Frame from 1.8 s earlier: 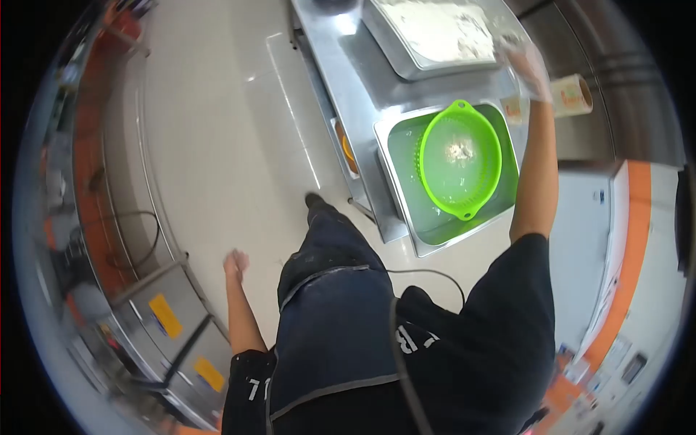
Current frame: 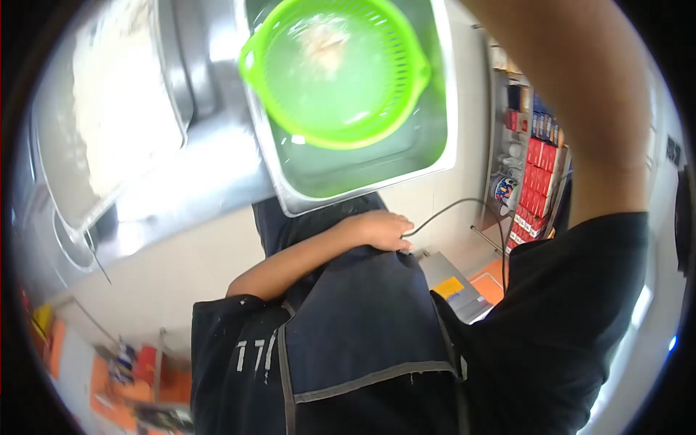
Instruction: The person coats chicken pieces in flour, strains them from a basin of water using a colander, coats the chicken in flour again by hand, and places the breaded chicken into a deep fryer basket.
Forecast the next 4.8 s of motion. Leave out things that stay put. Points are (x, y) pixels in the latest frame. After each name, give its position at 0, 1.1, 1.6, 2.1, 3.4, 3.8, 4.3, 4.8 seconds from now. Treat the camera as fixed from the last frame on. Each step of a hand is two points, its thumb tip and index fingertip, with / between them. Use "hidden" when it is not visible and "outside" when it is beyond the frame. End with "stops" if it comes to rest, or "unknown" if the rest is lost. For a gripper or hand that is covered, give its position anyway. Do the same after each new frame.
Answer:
raw chicken piece: hidden hidden (89, 83) (99, 88) (69, 168) (76, 165) (58, 193) (35, 247)
left hand: (409, 248)/(408, 229) (185, 293)/(193, 281) (126, 268)/(132, 260) (116, 234)/(120, 242) (103, 257)/(116, 250) (101, 259)/(115, 254) (100, 263)/(113, 256) (112, 242)/(122, 238)

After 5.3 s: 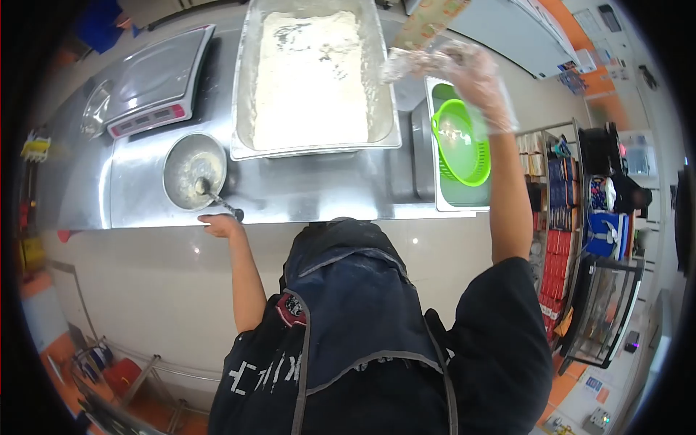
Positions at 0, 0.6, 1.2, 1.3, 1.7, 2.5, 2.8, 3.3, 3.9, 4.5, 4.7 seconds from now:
raw chicken piece: (408, 64) (458, 148) hidden hidden hidden hidden (459, 143) stops
raw chicken piece: hidden hidden (339, 51) (347, 50) (330, 43) (307, 95) hidden hidden hidden (476, 150) (459, 146)
left hand: (200, 214)/(210, 222) (200, 215)/(211, 223) (199, 216)/(209, 225) (200, 216)/(208, 224) (203, 217)/(208, 225) (176, 240)/(175, 240) (321, 53)/(325, 40) (388, 38)/(392, 21) (411, 69)/(413, 57) (389, 180)/(386, 183) (432, 153)/(425, 155)
right hand: (442, 61)/(443, 54) (472, 131)/(478, 131) (340, 50)/(344, 49) (343, 45)/(344, 45) (324, 43)/(328, 40) (311, 82)/(322, 73) (308, 76)/(315, 61) (345, 72)/(349, 58) (370, 66)/(373, 56) (490, 144)/(494, 142) (476, 152)/(481, 148)

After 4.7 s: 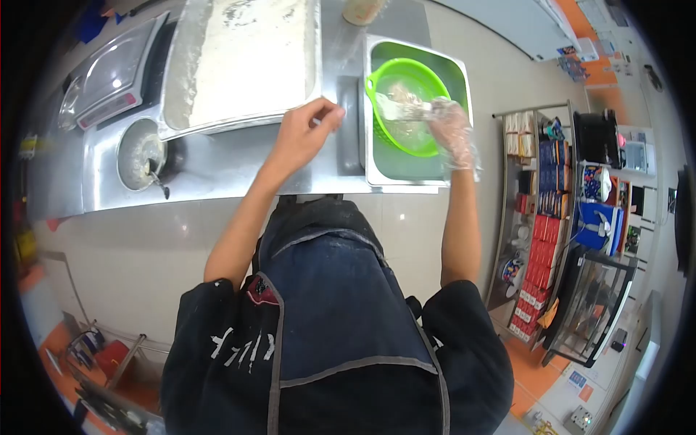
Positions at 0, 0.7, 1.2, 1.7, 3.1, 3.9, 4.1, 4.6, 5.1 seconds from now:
green plastic colander: (411, 108) (412, 109) (414, 117) (431, 114) (438, 117) (442, 122) (446, 101) (456, 94) (390, 39)
raw chicken piece: (400, 94) (400, 94) (402, 95) hidden (429, 93) (429, 105) (441, 85) (449, 78) (398, 10)
raw chicken piece: (412, 108) (412, 108) (414, 109) hidden (446, 121) (445, 131) (461, 116) (465, 111) (420, 45)
raw chicken piece: (402, 109) (402, 120) (398, 122) hidden (417, 128) (414, 133) (424, 120) (425, 108) (358, 44)
left hand: (339, 112)/(337, 116) (377, 84)/(367, 71) (386, 94)/(375, 88) (390, 93)/(380, 97) (398, 115)/(391, 124) (411, 111)/(401, 118) (406, 94)/(398, 102) (430, 71)/(417, 76) outside
right hand: (423, 115)/(431, 111) (481, 153)/(482, 147) (491, 165)/(491, 160) (486, 162)/(487, 157) (509, 150)/(499, 139) (510, 154)/(498, 141) (508, 163)/(497, 150) (503, 171)/(494, 160) (498, 197)/(491, 188)

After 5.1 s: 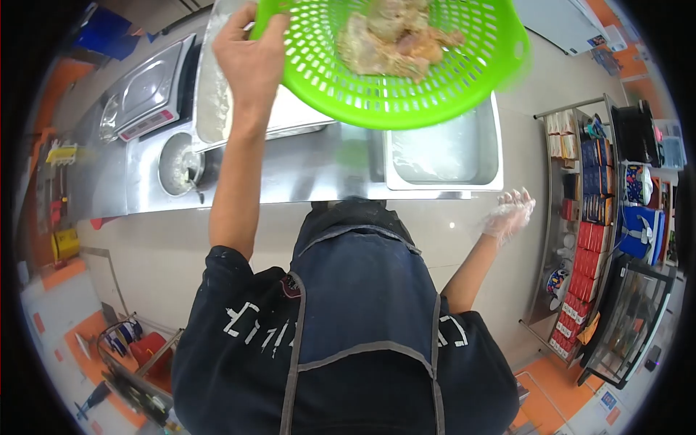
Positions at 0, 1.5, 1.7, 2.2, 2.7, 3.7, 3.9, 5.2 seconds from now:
green plastic colander: (391, 43) (489, 123) (468, 135) (466, 122) stops
raw chicken piece: (398, 13) (269, 124) (269, 124) (269, 124) (269, 124) hidden hidden hidden
raw chicken piece: (424, 45) (238, 132) (238, 132) (238, 132) (238, 132) (238, 132) hidden hidden
raw chicken piece: (367, 52) (257, 113) (257, 113) (257, 113) (257, 113) (284, 117) (250, 96) (271, 120)
left hand: (283, 11)/(281, 16) (410, 91)/(395, 93) (411, 111)/(398, 112) (256, 176)/(250, 173) (243, 178)/(234, 171) (241, 178)/(236, 174) (239, 177)/(235, 173) (226, 175)/(227, 172)
right hand: (530, 201)/(523, 191) (515, 248)/(511, 227) (514, 210)/(510, 185) (300, 38)/(309, 38) (259, 42)/(256, 38) (267, 97)/(278, 107) (263, 79)/(273, 92) (213, 144)/(229, 137)

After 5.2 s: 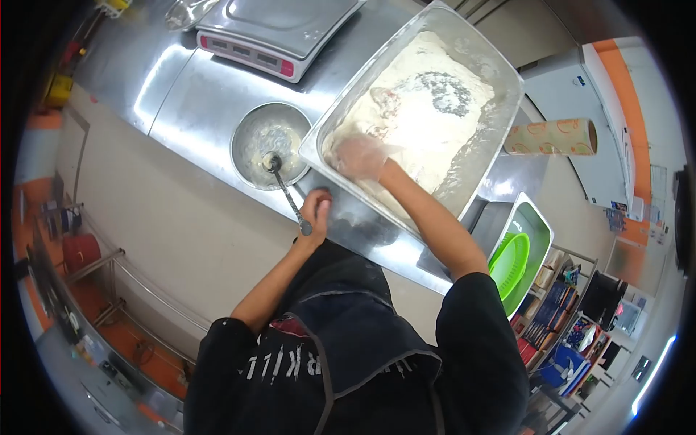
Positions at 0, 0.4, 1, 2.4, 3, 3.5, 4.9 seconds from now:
large steel flour tray: (415, 122) (424, 180) (421, 190) (419, 184) (420, 190) (420, 193) (423, 187)
left hand: (330, 205)/(329, 200) (336, 252)/(334, 245) (338, 261)/(341, 253) (337, 261)/(339, 251) (337, 262)/(341, 253) (339, 262)/(342, 255) (339, 261)/(342, 259)
right hand: (333, 160)/(351, 163) (381, 196)/(390, 201) (407, 202)/(393, 203) (400, 113)/(403, 108) (409, 210)/(417, 214) (349, 225)/(355, 218) (364, 205)/(374, 190)

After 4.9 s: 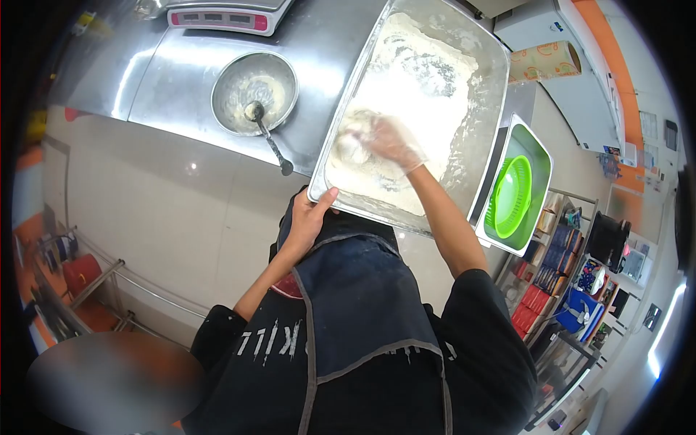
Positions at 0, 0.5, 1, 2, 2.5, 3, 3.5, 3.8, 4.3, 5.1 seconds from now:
right hand: (353, 133)/(362, 120) (339, 151)/(344, 146) (394, 154)/(410, 146) (339, 168)/(350, 151) (381, 177)/(392, 171) (372, 122)/(377, 114) (358, 173)/(366, 172) (364, 166)/(377, 150) (372, 152)/(375, 129) (395, 147)/(395, 139)

